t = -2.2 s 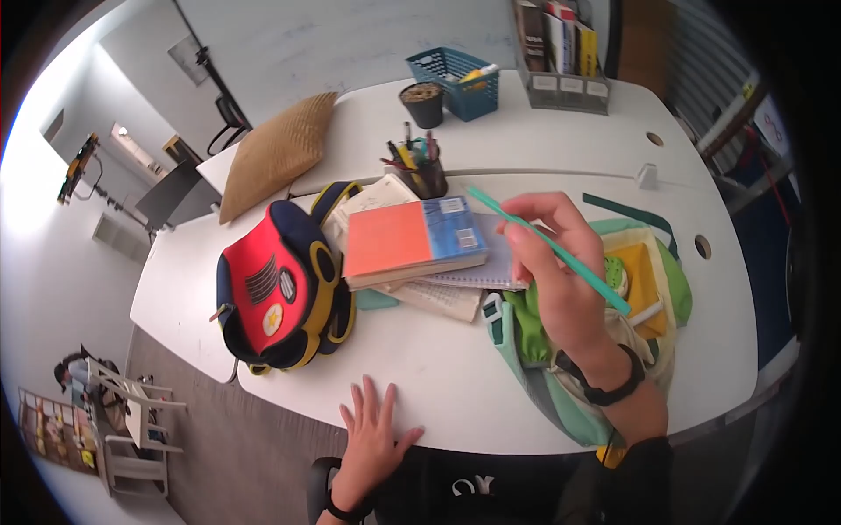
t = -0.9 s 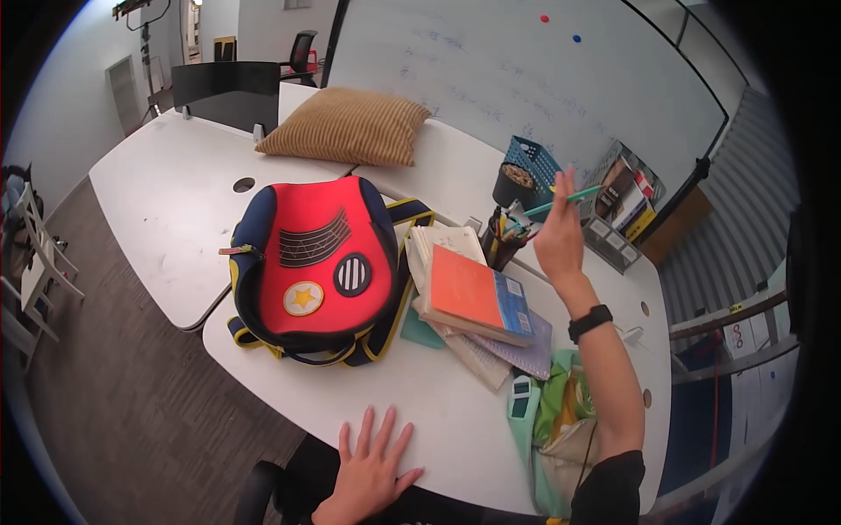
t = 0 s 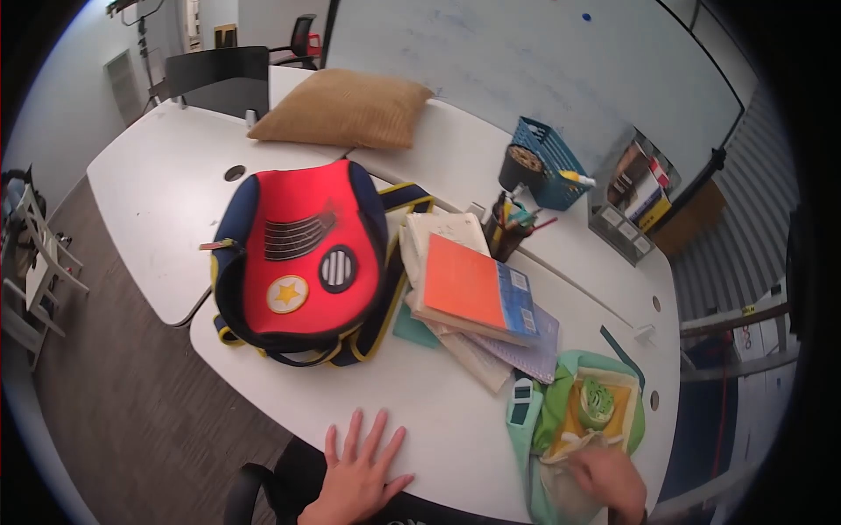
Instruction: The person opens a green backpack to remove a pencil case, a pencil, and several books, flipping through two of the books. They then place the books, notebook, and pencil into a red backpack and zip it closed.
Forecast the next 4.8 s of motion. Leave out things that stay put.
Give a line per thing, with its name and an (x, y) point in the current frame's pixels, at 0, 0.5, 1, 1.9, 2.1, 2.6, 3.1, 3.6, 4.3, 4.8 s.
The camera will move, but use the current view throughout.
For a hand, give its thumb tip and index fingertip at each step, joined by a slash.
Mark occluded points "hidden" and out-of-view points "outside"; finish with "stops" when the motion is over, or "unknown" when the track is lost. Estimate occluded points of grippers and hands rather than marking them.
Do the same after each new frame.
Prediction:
green backpack: (578, 430) (554, 432) (564, 423) (579, 423) (578, 417) (619, 418) stops
pale paperback book with plastic cover: hidden hidden (599, 451) (622, 461) (662, 450) (527, 417) (475, 314) (623, 304) (673, 298) (608, 273)
left hand: (410, 480)/(398, 433) (479, 509)/(496, 463) (517, 521)/(545, 492) (515, 519)/(546, 488) (519, 518)/(548, 488) (469, 406)/(503, 391) (492, 368)/(489, 335) (585, 253)/(597, 280) (642, 260)/(621, 288) (595, 212)/(591, 240)
right hand: (576, 465)/(575, 457) (576, 482)/(581, 473) (612, 465)/(622, 439) (649, 466)/(647, 462) (693, 470)/(692, 457) (551, 490)/(552, 480) (524, 402)/(555, 288) (638, 377)/(608, 301) (674, 426)/(712, 285) (655, 327)/(715, 276)

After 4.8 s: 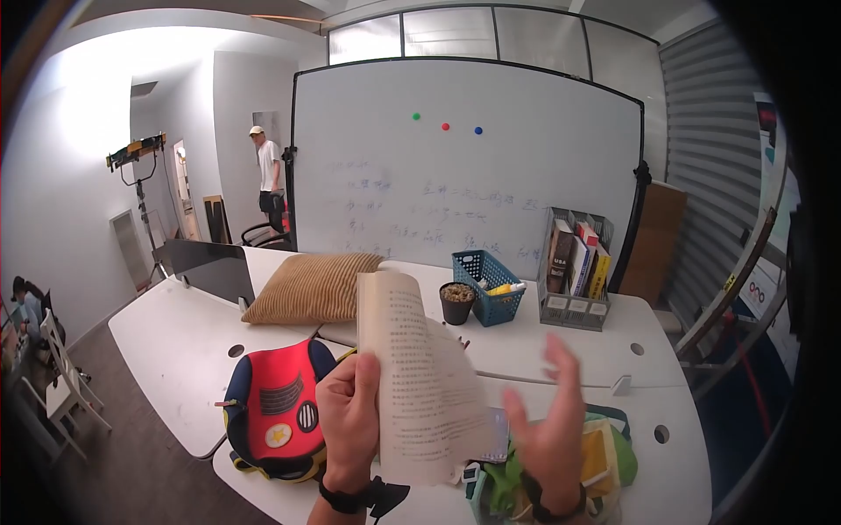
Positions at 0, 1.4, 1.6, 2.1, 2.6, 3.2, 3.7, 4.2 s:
pale paperback book with plastic cover: (418, 381) (444, 364) (431, 380) (440, 382) (438, 392) (427, 395) (431, 403) (405, 438)
left hand: (363, 356)/(392, 366) (377, 359)/(399, 364) (381, 356)/(404, 361) (390, 364)/(419, 373) (386, 361)/(415, 369) (381, 350)/(401, 362) (361, 350)/(375, 327) (353, 359)/(359, 332)
right hand: (499, 400)/(557, 332) (522, 377)/(568, 327) (500, 418)/(544, 349) (406, 474)/(461, 378) (396, 496)/(461, 379) (432, 467)/(469, 381) (476, 401)/(480, 367) (497, 399)/(502, 377)

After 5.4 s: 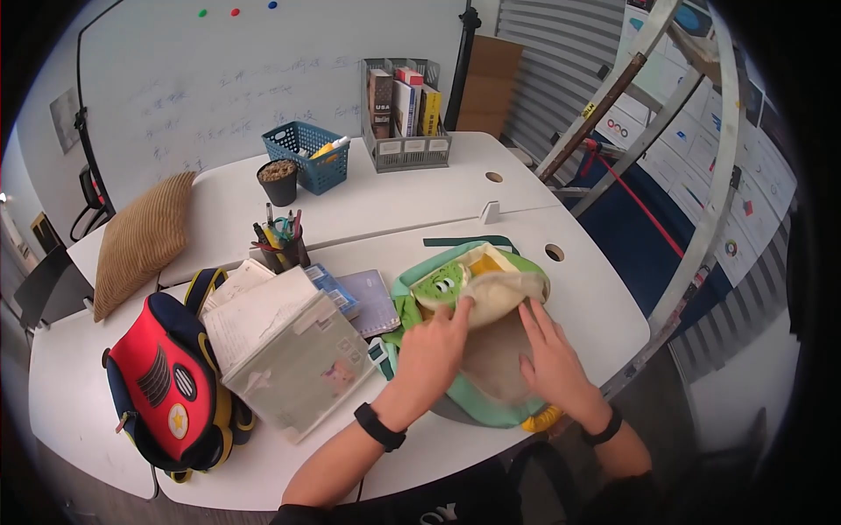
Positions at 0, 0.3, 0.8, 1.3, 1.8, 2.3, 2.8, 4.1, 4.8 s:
pale paperback book with plastic cover: (289, 352) (289, 352) (289, 352) (289, 352) (289, 352) (289, 352) (289, 352) (271, 346) (281, 344)
left hand: (451, 338)/(467, 300) (455, 321)/(471, 284) (448, 318)/(464, 279) (443, 325)/(455, 281) (440, 325)/(451, 278) (441, 329)/(453, 287) (435, 374)/(443, 333) (317, 334)/(292, 297) (328, 322)/(303, 291)
right hand: (528, 357)/(525, 307) (518, 330)/(520, 308) (464, 290)/(456, 269) (430, 341)/(413, 326) (501, 394)/(490, 380) (530, 404)/(547, 380) (506, 364)/(510, 355) (300, 339)/(278, 309) (337, 334)/(323, 318)

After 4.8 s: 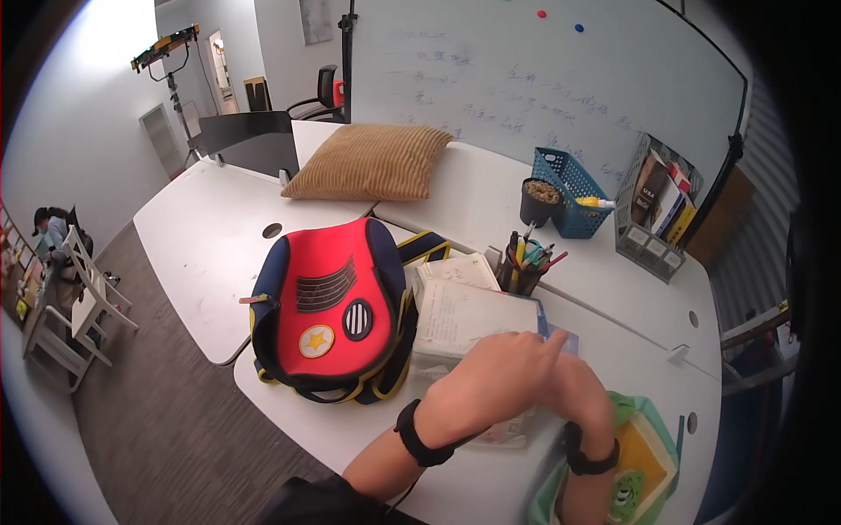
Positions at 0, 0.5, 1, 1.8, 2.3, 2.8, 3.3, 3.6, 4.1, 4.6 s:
pale paperback book with plastic cover: (470, 352) (472, 355) (468, 348) (459, 348) (456, 349) (460, 347) (458, 349) (477, 341) (576, 297) (604, 254)
left hand: (552, 379)/(549, 337) (557, 384)/(558, 335) (556, 381)/(554, 331) (547, 381)/(547, 329) (545, 380)/(546, 329) (553, 385)/(558, 330) (550, 383)/(550, 332) (551, 380)/(555, 328) (565, 350)/(545, 328) (546, 264)/(539, 279)
right hand: (531, 384)/(530, 361) (529, 393)/(529, 355) (507, 396)/(512, 350) (521, 371)/(529, 353) (519, 356)/(542, 347) (518, 347)/(523, 333) (501, 367)/(492, 341) (536, 342)/(527, 331) (630, 338)/(626, 328) (551, 392)/(539, 384)

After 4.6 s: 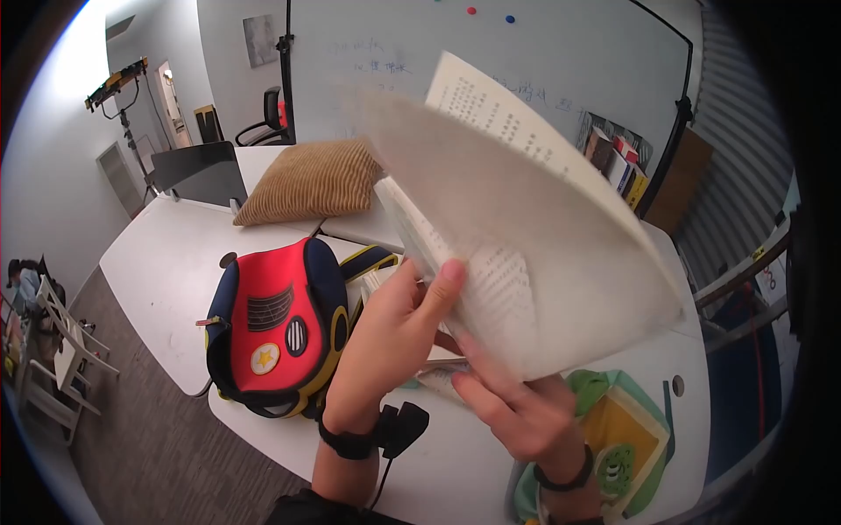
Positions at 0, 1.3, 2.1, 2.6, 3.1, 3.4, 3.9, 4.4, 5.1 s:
pale paperback book with plastic cover: (519, 236) (456, 270) (446, 290) (449, 274) (515, 294) (516, 293) (518, 286) (517, 290) (492, 264)
left hand: (457, 256)/(463, 272) (441, 248)/(446, 243) (442, 251)/(447, 251) (448, 257)/(449, 258) (459, 257)/(457, 262) (466, 264)/(455, 258) (465, 257)/(457, 251) (459, 258)/(451, 252) (440, 250)/(413, 245)
right hand: (489, 383)/(470, 376) (598, 351)/(575, 322) (586, 361)/(569, 342) (600, 339)/(572, 325) (579, 342)/(562, 290) (585, 337)/(559, 290) (559, 360)/(558, 290) (578, 339)/(560, 287) (552, 338)/(541, 288)

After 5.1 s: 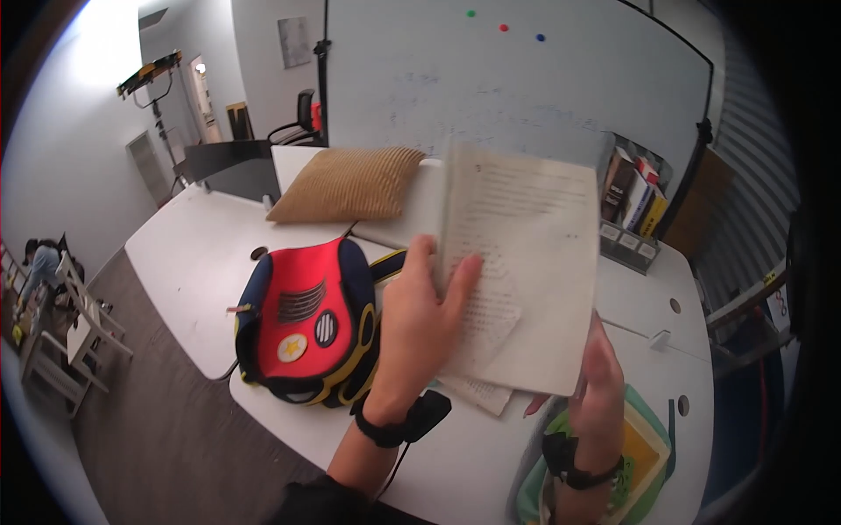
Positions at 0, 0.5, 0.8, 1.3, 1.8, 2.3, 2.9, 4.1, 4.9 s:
pale paperback book with plastic cover: (515, 273) (522, 313) (500, 369) (503, 425) (394, 448) (385, 442) (363, 440) (366, 457) (373, 457)
red car-shaped backpack: (307, 322) (308, 327) (312, 326) (339, 385) (366, 446) (370, 438) (334, 422) (358, 430) (364, 435)
left hand: (471, 258)/(447, 252) (315, 378)/(302, 348) (299, 353)/(285, 346) (293, 313)/(290, 333) (321, 368)/(313, 354) (311, 392)/(301, 353) (259, 400)/(242, 378) (282, 406)/(263, 361) (335, 488)/(324, 417)
right hand: (563, 340)/(557, 297) (572, 349)/(563, 326) (567, 389)/(552, 365) (573, 430)/(553, 404) (432, 432)/(418, 410) (408, 423)/(405, 389) (404, 415)/(406, 397) (392, 442)/(399, 421) (509, 354)/(513, 335)

